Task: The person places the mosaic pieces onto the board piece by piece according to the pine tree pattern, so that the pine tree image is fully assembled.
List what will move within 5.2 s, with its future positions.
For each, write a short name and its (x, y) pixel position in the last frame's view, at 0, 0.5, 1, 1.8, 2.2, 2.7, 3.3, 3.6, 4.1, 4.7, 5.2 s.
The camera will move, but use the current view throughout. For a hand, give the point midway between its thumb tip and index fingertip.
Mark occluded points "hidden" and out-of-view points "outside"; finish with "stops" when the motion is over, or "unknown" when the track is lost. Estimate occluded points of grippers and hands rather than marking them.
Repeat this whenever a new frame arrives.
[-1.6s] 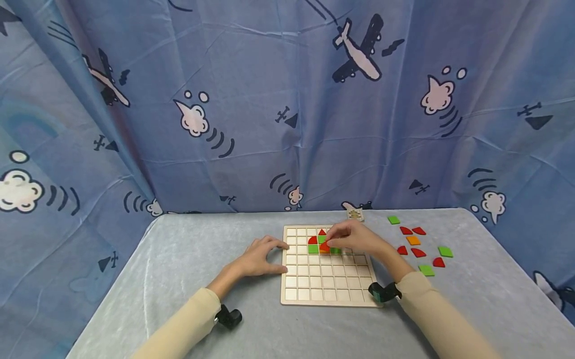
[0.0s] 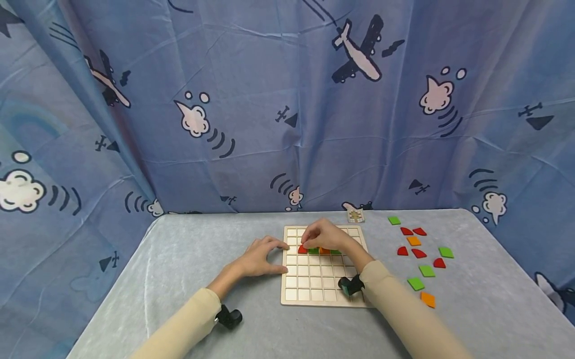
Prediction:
right hand: (313, 245) (313, 245) (314, 246) (323, 240) (339, 240) (363, 237) (393, 238) (407, 244) (410, 249) stops

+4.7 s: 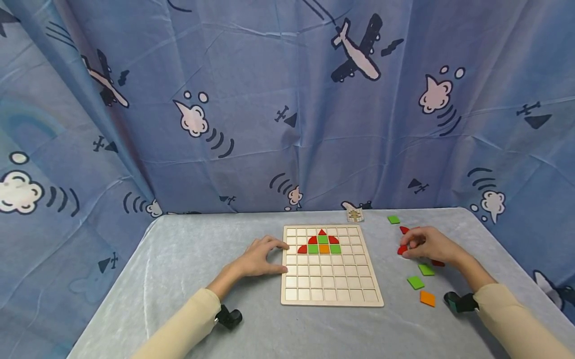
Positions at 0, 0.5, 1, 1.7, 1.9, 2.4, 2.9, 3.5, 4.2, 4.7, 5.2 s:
red quarter-circle tile: (402, 249) (402, 250) (390, 247) (377, 242) (373, 242) (363, 246) (351, 247) (347, 248) stops
right hand: (410, 251) (409, 248) (400, 245) (383, 241) (380, 241) (368, 244) (357, 243) (353, 245) (354, 246) (368, 244) (384, 244)

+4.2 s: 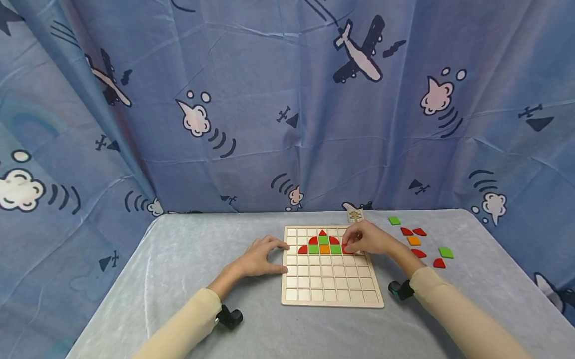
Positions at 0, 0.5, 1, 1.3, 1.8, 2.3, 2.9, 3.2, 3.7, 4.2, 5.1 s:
green square tile: (426, 271) (426, 271) (426, 271) (426, 271) (426, 271) (426, 271) (427, 271) (428, 271) (423, 261) (405, 249) (373, 245)
right hand: (354, 247) (368, 245) (384, 245) (395, 245) (414, 253) (428, 263) (433, 270) (434, 270) (429, 256) (411, 246) (381, 242)

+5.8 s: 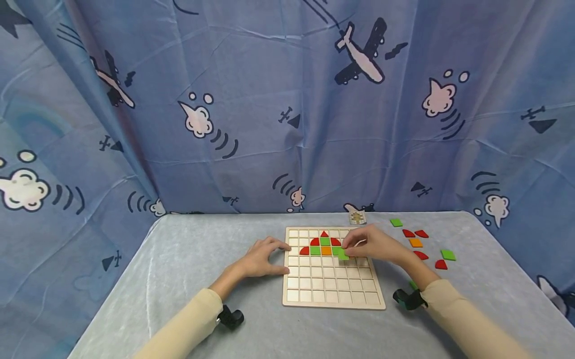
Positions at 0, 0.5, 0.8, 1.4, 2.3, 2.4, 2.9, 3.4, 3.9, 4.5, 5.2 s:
green square tile: (343, 254) (329, 260) stops
right hand: (353, 251) (339, 256) (337, 257) (338, 258) (345, 258) (348, 257) (369, 257) (345, 259) (339, 262) (342, 262) (372, 253)

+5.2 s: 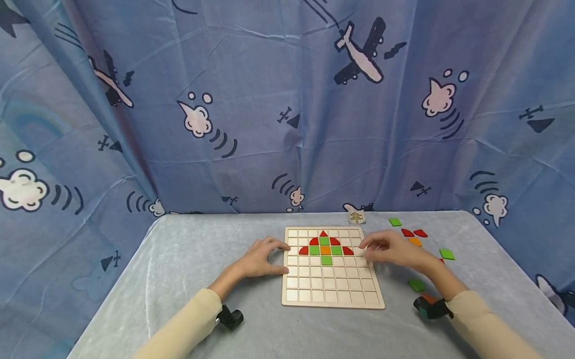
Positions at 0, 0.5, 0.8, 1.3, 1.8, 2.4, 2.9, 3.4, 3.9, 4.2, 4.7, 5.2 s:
red quarter-circle tile: (440, 264) (440, 264) (440, 264) (440, 264) (439, 263) (440, 263) (427, 258) (404, 251) (387, 254) (374, 254) (352, 253) (330, 257)
right hand: (372, 252) (400, 255) (415, 256) (438, 253) (445, 263) (448, 264) (435, 257) (413, 250) (394, 254) (381, 254) (359, 251) (341, 253)

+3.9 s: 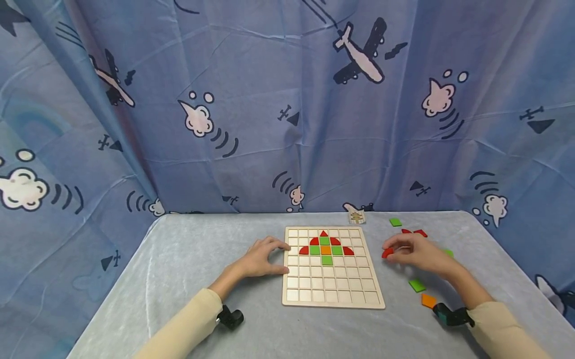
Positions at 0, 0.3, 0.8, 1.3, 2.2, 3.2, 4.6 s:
red quarter-circle tile: (387, 253) (374, 254) (352, 253) (331, 257) (321, 261) stops
right hand: (394, 254) (382, 254) (360, 250) (342, 253) (331, 257) stops

